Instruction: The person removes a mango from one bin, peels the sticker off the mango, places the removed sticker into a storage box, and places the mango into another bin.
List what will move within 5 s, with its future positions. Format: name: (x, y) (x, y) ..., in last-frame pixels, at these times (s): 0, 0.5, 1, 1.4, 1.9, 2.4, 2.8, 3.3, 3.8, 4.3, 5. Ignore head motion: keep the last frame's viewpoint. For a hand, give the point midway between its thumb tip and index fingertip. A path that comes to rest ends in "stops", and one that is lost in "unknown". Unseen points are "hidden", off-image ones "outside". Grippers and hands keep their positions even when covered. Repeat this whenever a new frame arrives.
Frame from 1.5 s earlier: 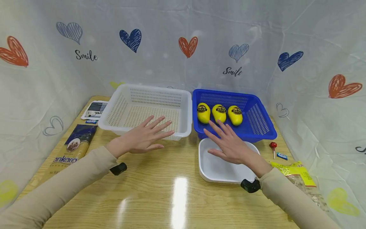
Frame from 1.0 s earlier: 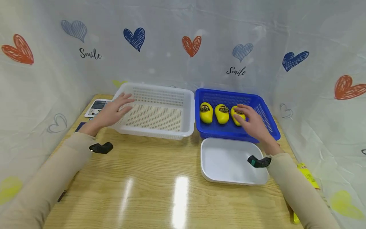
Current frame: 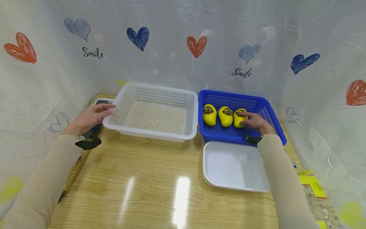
yellow mango: (241, 118) (242, 120) (244, 123) (245, 117) (233, 140) (192, 173) (177, 174) (175, 169) (172, 168) stops
black and gold sticker: hidden hidden hidden hidden (236, 134) (196, 166) (180, 167) (176, 164) (172, 163) stops
left hand: (111, 108) (111, 108) (110, 109) (111, 110) (111, 110) (111, 110) (111, 110) (101, 99) (140, 134) (167, 163) (171, 163)
right hand: (238, 119) (239, 119) (239, 121) (241, 113) (232, 139) (190, 174) (172, 175) (172, 167) (175, 161) (172, 160) (172, 163)

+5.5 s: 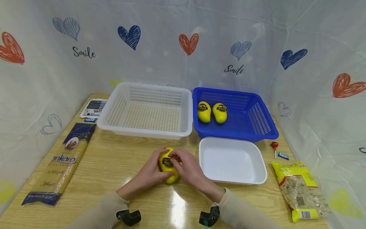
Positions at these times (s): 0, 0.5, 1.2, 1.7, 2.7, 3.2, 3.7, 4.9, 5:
black and gold sticker: (168, 163) (194, 143) (211, 153) (208, 157) stops
left hand: (171, 162) (169, 161) (168, 161) (169, 161) (169, 161) (171, 162) (161, 155) (105, 113) (105, 113)
right hand: (168, 159) (195, 143) (210, 151) (208, 157) (209, 158) (188, 157) (172, 166) (166, 173) (165, 169)

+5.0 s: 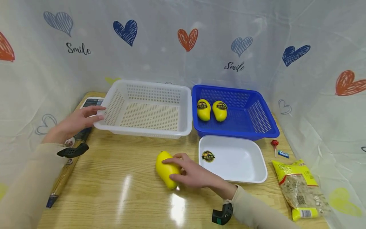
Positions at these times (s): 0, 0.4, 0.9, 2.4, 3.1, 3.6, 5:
yellow mango: (168, 170) (166, 136) (168, 112) (163, 122) stops
right hand: (164, 169) (166, 132) (165, 107) (215, 105) (221, 106) (216, 112) (219, 110)

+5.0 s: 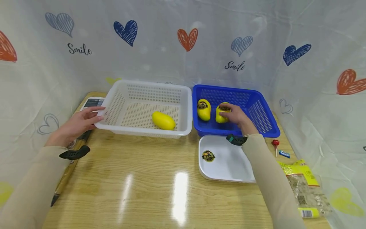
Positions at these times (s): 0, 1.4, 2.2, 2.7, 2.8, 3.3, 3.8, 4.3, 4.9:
yellow mango: (223, 113) (167, 164) (165, 163) (166, 164) stops
black and gold sticker: (225, 108) (168, 159) (166, 157) (167, 159) (167, 159) (168, 160) (167, 161) (190, 145) (222, 155)
left hand: (101, 112) (102, 113) (130, 135) (161, 160) (164, 161) (168, 162) stops
right hand: (219, 109) (162, 165) (175, 153) (171, 155) (170, 155) (169, 155) (166, 158) (190, 145) (221, 153)

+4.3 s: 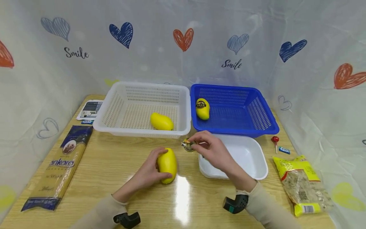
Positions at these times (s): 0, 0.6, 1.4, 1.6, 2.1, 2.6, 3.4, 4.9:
yellow mango: (167, 166) (168, 166) (167, 165) (167, 165) (167, 165) (167, 166) (172, 171) (168, 115)
black and gold sticker: (188, 145) (222, 154) stops
right hand: (189, 144) (220, 152) (221, 155) (221, 157) (222, 157) (220, 156) (176, 167) (165, 109)

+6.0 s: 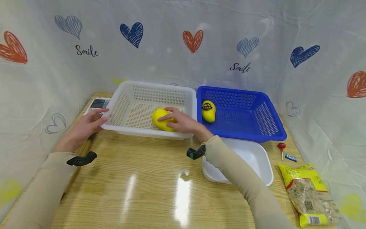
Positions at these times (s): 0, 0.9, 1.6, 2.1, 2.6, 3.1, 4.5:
yellow mango: (164, 120) (171, 120) (168, 123) stops
yellow mango: (209, 111) (209, 111) (209, 111) (209, 111) (209, 111) (209, 111) (216, 125)
right hand: (162, 122) (165, 115) (163, 117) (169, 112) (213, 99) (210, 106) (215, 122)

